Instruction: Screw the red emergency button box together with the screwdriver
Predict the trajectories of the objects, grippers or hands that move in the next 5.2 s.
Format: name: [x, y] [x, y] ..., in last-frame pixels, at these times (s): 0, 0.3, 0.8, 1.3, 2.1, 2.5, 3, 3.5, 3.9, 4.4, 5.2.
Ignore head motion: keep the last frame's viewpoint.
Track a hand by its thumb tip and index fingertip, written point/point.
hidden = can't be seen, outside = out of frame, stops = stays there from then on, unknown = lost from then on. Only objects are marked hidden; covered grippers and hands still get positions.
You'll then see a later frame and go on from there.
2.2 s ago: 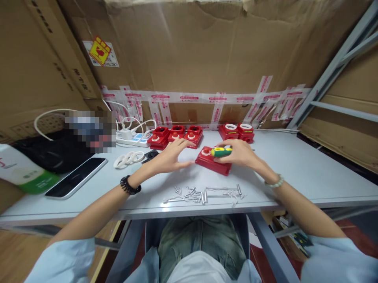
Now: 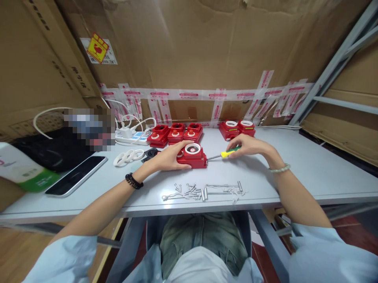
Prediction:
green and yellow screwdriver: [226, 154] [227, 153] [226, 155] [226, 154] [213, 149] [212, 151] [201, 158] [203, 161] [238, 180] [220, 136] [218, 147]
red button box with white ring: [190, 156] [187, 156] [185, 152] [184, 152] [185, 151] [186, 151] [171, 138] [172, 142] [186, 154] [192, 159] [192, 159]
long thin metal rod: hidden hidden hidden hidden hidden hidden [183, 165] [187, 168] [222, 187] [222, 186] hidden
left hand: [191, 168]/[194, 143] [188, 167]/[192, 142] [185, 163]/[188, 139] [185, 163]/[188, 139] [188, 162]/[190, 137] [189, 162]/[190, 137] [176, 148]/[173, 127] [177, 151]/[174, 129] [189, 164]/[190, 141] [194, 168]/[196, 146] [200, 165]/[201, 145]
right hand: [229, 158]/[226, 153] [228, 159]/[225, 154] [219, 156]/[226, 160] [219, 155]/[226, 160] [202, 155]/[211, 158] [206, 156]/[212, 159] [201, 164]/[199, 162] [206, 165]/[203, 165] [242, 186]/[244, 186] [219, 143]/[215, 131] [218, 121]/[220, 136]

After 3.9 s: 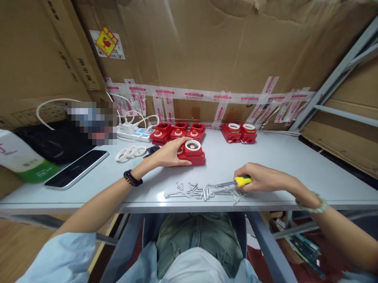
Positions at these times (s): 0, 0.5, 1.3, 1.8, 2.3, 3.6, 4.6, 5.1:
green and yellow screwdriver: [240, 182] [225, 138] [223, 148] [222, 139] [220, 139] [214, 133] stops
red button box with white ring: [190, 153] [196, 158] stops
left hand: [192, 163]/[194, 141] [197, 168]/[200, 146] [203, 165]/[204, 145] [206, 164]/[208, 149] [207, 164]/[208, 149] [219, 155]/[209, 152] [215, 153]/[212, 147] [215, 153]/[214, 151]
right hand: [243, 188]/[245, 187] [225, 145]/[220, 132] [225, 123]/[225, 138] [228, 120]/[228, 129] [221, 119]/[228, 130] [205, 126]/[212, 125] [205, 129]/[211, 125] [207, 129]/[211, 122]

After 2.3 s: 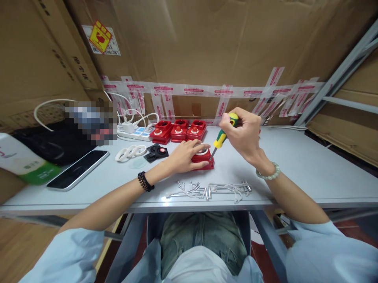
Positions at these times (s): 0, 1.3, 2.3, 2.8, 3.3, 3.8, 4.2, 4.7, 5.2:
green and yellow screwdriver: [222, 136] [215, 131] [214, 132] [217, 131] [218, 131] [216, 130] [239, 116] [229, 122] [220, 126]
small silver screw: hidden hidden hidden hidden hidden [212, 156] [212, 158] [197, 179] hidden
left hand: [209, 163]/[210, 147] [221, 153]/[211, 150] [218, 151]/[214, 145] [218, 151]/[216, 149] [217, 152]/[211, 150] [212, 159]/[207, 159] [212, 161]/[210, 161] [196, 183]/[193, 183] [209, 164]/[208, 145]
right hand: [223, 115]/[230, 127] [206, 123]/[213, 122] [206, 126]/[212, 122] [208, 126]/[213, 119] [207, 125]/[214, 121] [207, 125]/[214, 121] [235, 99]/[233, 96] [225, 109]/[225, 104] [216, 118]/[223, 106]

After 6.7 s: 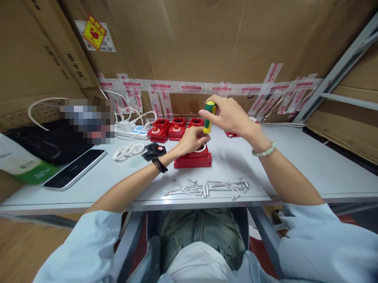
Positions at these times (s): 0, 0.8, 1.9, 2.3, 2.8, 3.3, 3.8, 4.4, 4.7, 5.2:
green and yellow screwdriver: [208, 122] [210, 122] [210, 119] [207, 119] [212, 119] [211, 119] [213, 119] [212, 119] [215, 117] [222, 111]
small silver screw: hidden hidden hidden hidden hidden hidden hidden hidden [206, 144] [207, 131]
left hand: [209, 139]/[207, 140] [213, 138]/[211, 137] [215, 138]/[210, 136] [215, 139]/[210, 136] [213, 140]/[211, 139] [212, 139]/[212, 137] [211, 139]/[211, 137] [206, 146]/[202, 147] [203, 144]/[201, 145] [201, 139]/[209, 138]
right hand: [200, 113]/[206, 110] [202, 114]/[205, 107] [205, 116]/[209, 112] [206, 118]/[208, 118] [206, 116]/[210, 116] [206, 115]/[210, 116] [204, 114]/[211, 116] [202, 119]/[213, 125] [205, 116]/[215, 122] [212, 108]/[220, 116]

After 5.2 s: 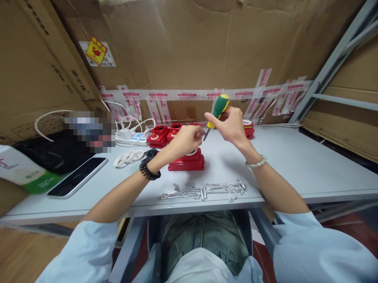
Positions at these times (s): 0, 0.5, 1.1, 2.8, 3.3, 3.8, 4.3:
green and yellow screwdriver: [215, 116] [214, 118] [210, 123] [195, 141] [196, 139] [193, 139] [197, 138]
red button box with white ring: [187, 160] [187, 160] [199, 159] [207, 161] [206, 160] [202, 161] [201, 161]
small silver screw: [202, 135] [193, 187] hidden hidden hidden hidden hidden
left hand: [197, 143]/[205, 142] [187, 188]/[196, 181] [194, 166]/[192, 148] [205, 170]/[205, 154] [204, 169]/[203, 154] [201, 160]/[200, 161] [206, 160]/[194, 160]
right hand: [205, 114]/[214, 121] [203, 117]/[212, 123] [200, 119]/[209, 100] [172, 132]/[186, 129] [185, 135]/[195, 129] [185, 143]/[189, 136] [189, 149]/[192, 143]

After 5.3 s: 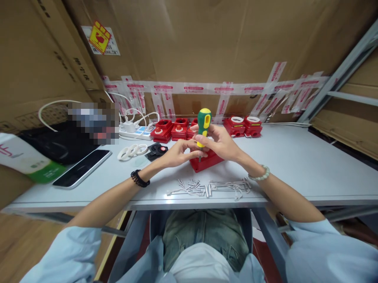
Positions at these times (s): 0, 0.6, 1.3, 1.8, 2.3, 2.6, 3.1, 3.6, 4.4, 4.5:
green and yellow screwdriver: [203, 132] [205, 132] [208, 131] [207, 130] [201, 129] [204, 125] [220, 114] [216, 118] [201, 125] [201, 125]
small silver screw: hidden hidden hidden hidden [199, 161] [200, 158] [195, 172] [193, 182] hidden hidden
left hand: [204, 155]/[203, 156] [207, 155]/[201, 154] [207, 155]/[203, 154] [207, 155]/[198, 154] [200, 162]/[198, 161] [202, 158]/[196, 159] [197, 173]/[193, 172] [192, 184]/[190, 181] [209, 166]/[200, 154] [209, 166]/[199, 154]
right hand: [195, 139]/[192, 133] [194, 139]/[194, 131] [194, 136]/[193, 132] [192, 136]/[199, 135] [193, 135]/[200, 134] [197, 132]/[202, 131] [212, 118]/[213, 117] [208, 122]/[212, 121] [198, 127]/[200, 102] [197, 127]/[199, 103]

